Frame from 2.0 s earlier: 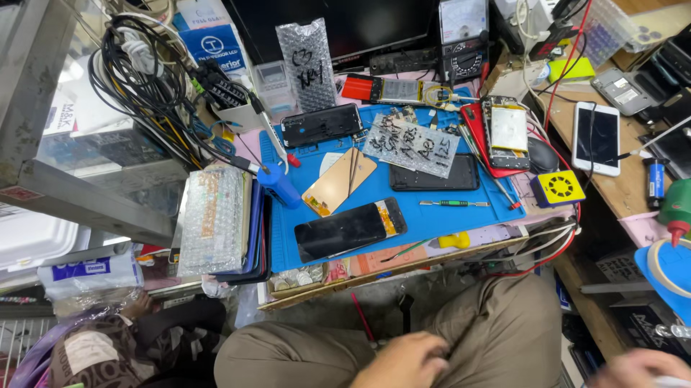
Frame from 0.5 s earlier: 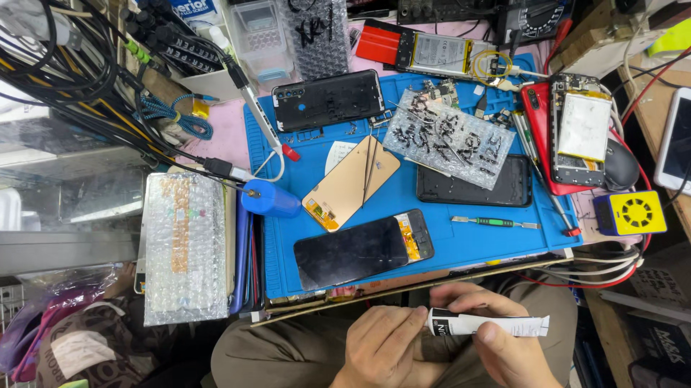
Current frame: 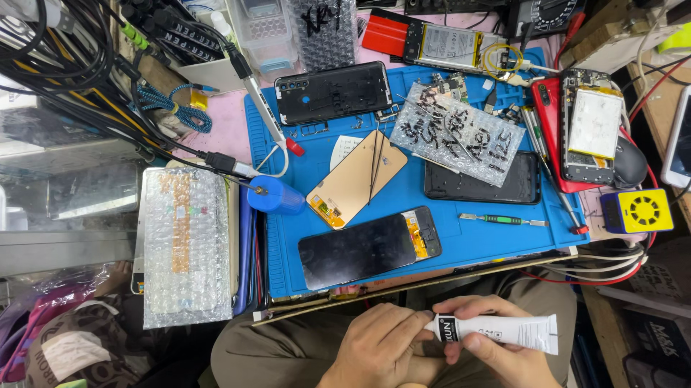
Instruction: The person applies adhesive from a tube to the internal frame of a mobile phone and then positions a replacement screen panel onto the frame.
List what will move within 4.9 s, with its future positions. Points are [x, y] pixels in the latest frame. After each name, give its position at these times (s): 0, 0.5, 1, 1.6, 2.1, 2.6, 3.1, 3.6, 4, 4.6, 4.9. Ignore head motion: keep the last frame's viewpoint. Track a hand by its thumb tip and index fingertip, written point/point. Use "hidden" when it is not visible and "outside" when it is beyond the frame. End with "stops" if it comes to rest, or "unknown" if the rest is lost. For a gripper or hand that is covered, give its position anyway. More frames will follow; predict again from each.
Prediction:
white glue tube: [494, 332] [494, 340] [495, 337] [512, 357] [537, 340] [546, 344] [578, 370] [529, 348] [511, 353] [508, 345] [507, 345]
small white tube cap: hidden hidden hidden [440, 355] [466, 332] [475, 333] [504, 365] [457, 342] [441, 344] [416, 336] [403, 332]
left hand: [426, 333]/[426, 314] [433, 344]/[429, 325] [433, 341]/[434, 327] [424, 342]/[421, 319] [426, 304]/[443, 267] [424, 323]/[442, 298] [476, 306]/[492, 278] [461, 353]/[461, 339] [449, 349]/[437, 338] [443, 348]/[439, 332] [446, 347]/[441, 330]
right hand: [470, 335]/[463, 316] [472, 355]/[465, 325] [471, 351]/[465, 321] [489, 372]/[485, 339] [511, 342]/[506, 318] [522, 347]/[517, 322] [567, 386]/[551, 353] [502, 355]/[494, 323] [496, 357]/[486, 329] [491, 351]/[481, 323] [491, 352]/[480, 322]

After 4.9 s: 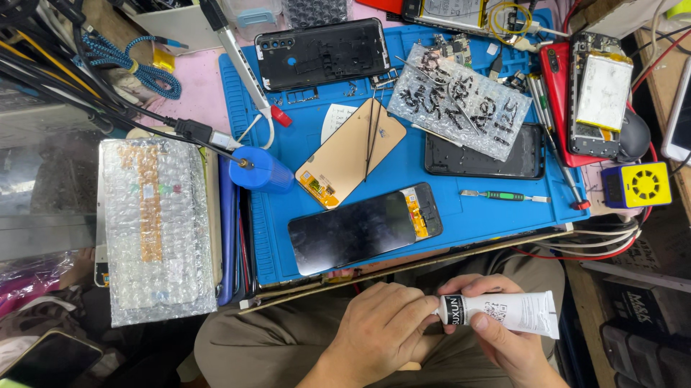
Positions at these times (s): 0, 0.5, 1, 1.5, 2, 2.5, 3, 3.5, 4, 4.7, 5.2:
white glue tube: [497, 311] [535, 274] [513, 214] [499, 195] [490, 193] [485, 194] [483, 198] stops
small white tube cap: [395, 305] [373, 300] [305, 311] hidden hidden hidden hidden hidden hidden hidden hidden
left hand: [439, 318]/[435, 302] [381, 310]/[377, 290] [337, 305]/[333, 305] [341, 278]/[286, 215] [381, 278]/[354, 218] [417, 260]/[389, 186] [419, 253]/[399, 190] stops
right hand: [481, 320]/[470, 291] [519, 278]/[513, 248] [491, 211]/[495, 189] [474, 190]/[477, 173] [462, 186]/[463, 172] [456, 188]/[460, 174] [453, 190]/[457, 177] [457, 189]/[458, 177] [455, 193]/[457, 181] stops

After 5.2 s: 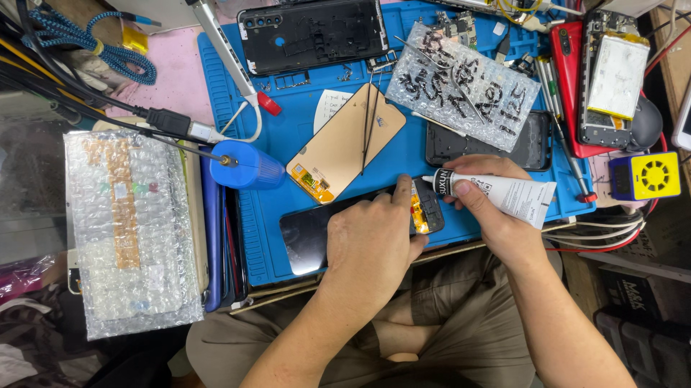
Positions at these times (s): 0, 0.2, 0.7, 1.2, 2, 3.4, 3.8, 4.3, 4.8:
white glue tube: [492, 194] [497, 195] [500, 196] [523, 199] [500, 200] [501, 229] [505, 239] [512, 257] [513, 270]
right hand: [459, 185]/[461, 173] [464, 185]/[465, 173] [464, 187]/[466, 173] [488, 185]/[492, 172] [462, 191]/[466, 177] [463, 212]/[469, 206] [469, 222]/[476, 214] [474, 238]/[481, 231] [473, 249]/[480, 240]

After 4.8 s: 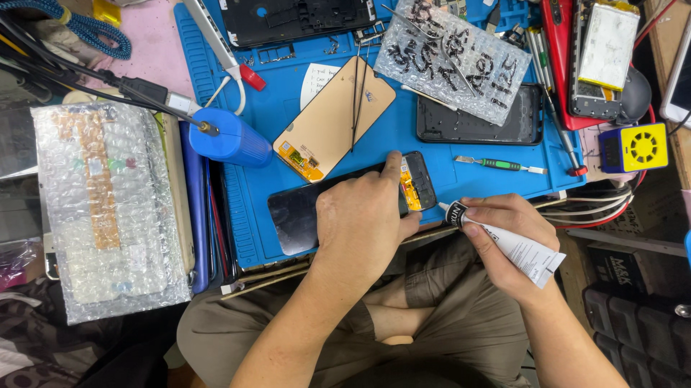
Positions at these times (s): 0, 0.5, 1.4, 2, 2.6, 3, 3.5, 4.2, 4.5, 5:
white glue tube: [504, 240] [502, 248] [532, 223] [505, 251] [460, 230] [521, 221] [497, 190] [541, 158] [537, 156] [606, 149]
black screen panel with gold back: [299, 220] [299, 220] [349, 202] [339, 204] [350, 211] [369, 208] [441, 184] [469, 145] [463, 143] [461, 139]
phone inner frame with silver plate: [423, 180] [423, 180] [424, 181] [424, 181] [431, 186] [440, 201] [391, 203] [340, 206] [320, 207] [323, 206]
left hand: [417, 224]/[393, 155] [418, 225]/[392, 155] [343, 255]/[292, 167] [312, 258]/[268, 194] [342, 267]/[288, 181] [385, 265]/[321, 167] [463, 234]/[428, 143] [422, 214]/[418, 127] [442, 215]/[417, 129] [459, 207]/[425, 123]
right hand: [464, 223]/[471, 213] [465, 234]/[469, 225] [515, 238]/[512, 202] [495, 253]/[460, 225] [437, 243]/[416, 190] [474, 219]/[466, 212] [452, 233]/[446, 89] [466, 215]/[462, 118] [468, 217]/[459, 124] [553, 166]/[557, 91]

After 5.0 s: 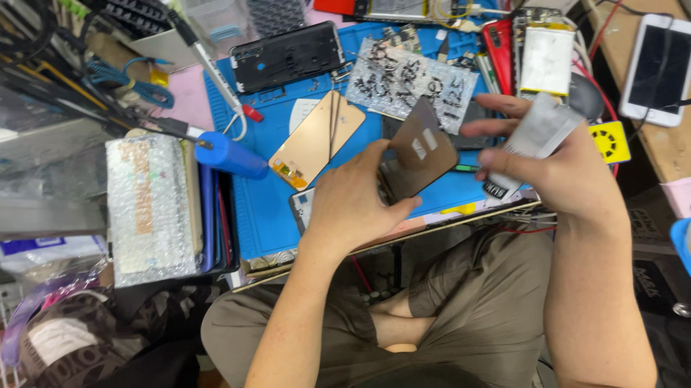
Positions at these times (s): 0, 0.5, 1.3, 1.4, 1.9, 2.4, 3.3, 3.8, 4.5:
white glue tube: [529, 147] [503, 179] [510, 162] [509, 162] [511, 162] [509, 171] [502, 195] [505, 198] [451, 245]
black screen panel with gold back: [419, 151] [426, 149] [446, 146] [448, 145] [451, 144] [451, 150] [451, 155] [449, 158] [436, 147]
phone inner frame with silver plate: [308, 207] [309, 203] [351, 209] [350, 209] [338, 197] stops
left hand: [418, 205]/[385, 140] [423, 205]/[396, 142] [386, 164]/[391, 146] [379, 162]/[384, 148] [400, 204]/[379, 162] [400, 201]/[379, 163] [403, 202]/[384, 166] [406, 203]/[386, 165] [418, 309]/[392, 265]
right hand: [486, 164]/[486, 106] [460, 203]/[460, 138] [472, 157]/[478, 131] [475, 158]/[484, 131] [480, 154]/[479, 136] [480, 159]/[481, 141] [483, 180]/[494, 137] [484, 183]/[502, 141] [465, 216]/[446, 214]

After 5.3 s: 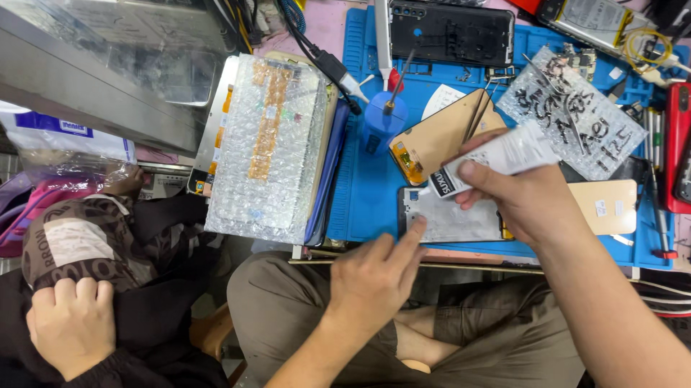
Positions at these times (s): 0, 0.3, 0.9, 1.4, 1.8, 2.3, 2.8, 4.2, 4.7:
white glue tube: [492, 160] [469, 150] [463, 152] [462, 153] [463, 153] [463, 152] [465, 149] [482, 178] [477, 181]
left hand: [421, 250]/[423, 218] [426, 249]/[430, 215] [430, 250]/[431, 216] [432, 249]/[432, 211] stops
right hand: [466, 168]/[468, 147] [438, 169]/[440, 149] [434, 171]/[435, 154] [432, 171]/[435, 156] [432, 170]/[436, 155] [430, 168]/[433, 155] [434, 165]/[437, 152] [448, 191]/[451, 172] [444, 192]/[447, 174]

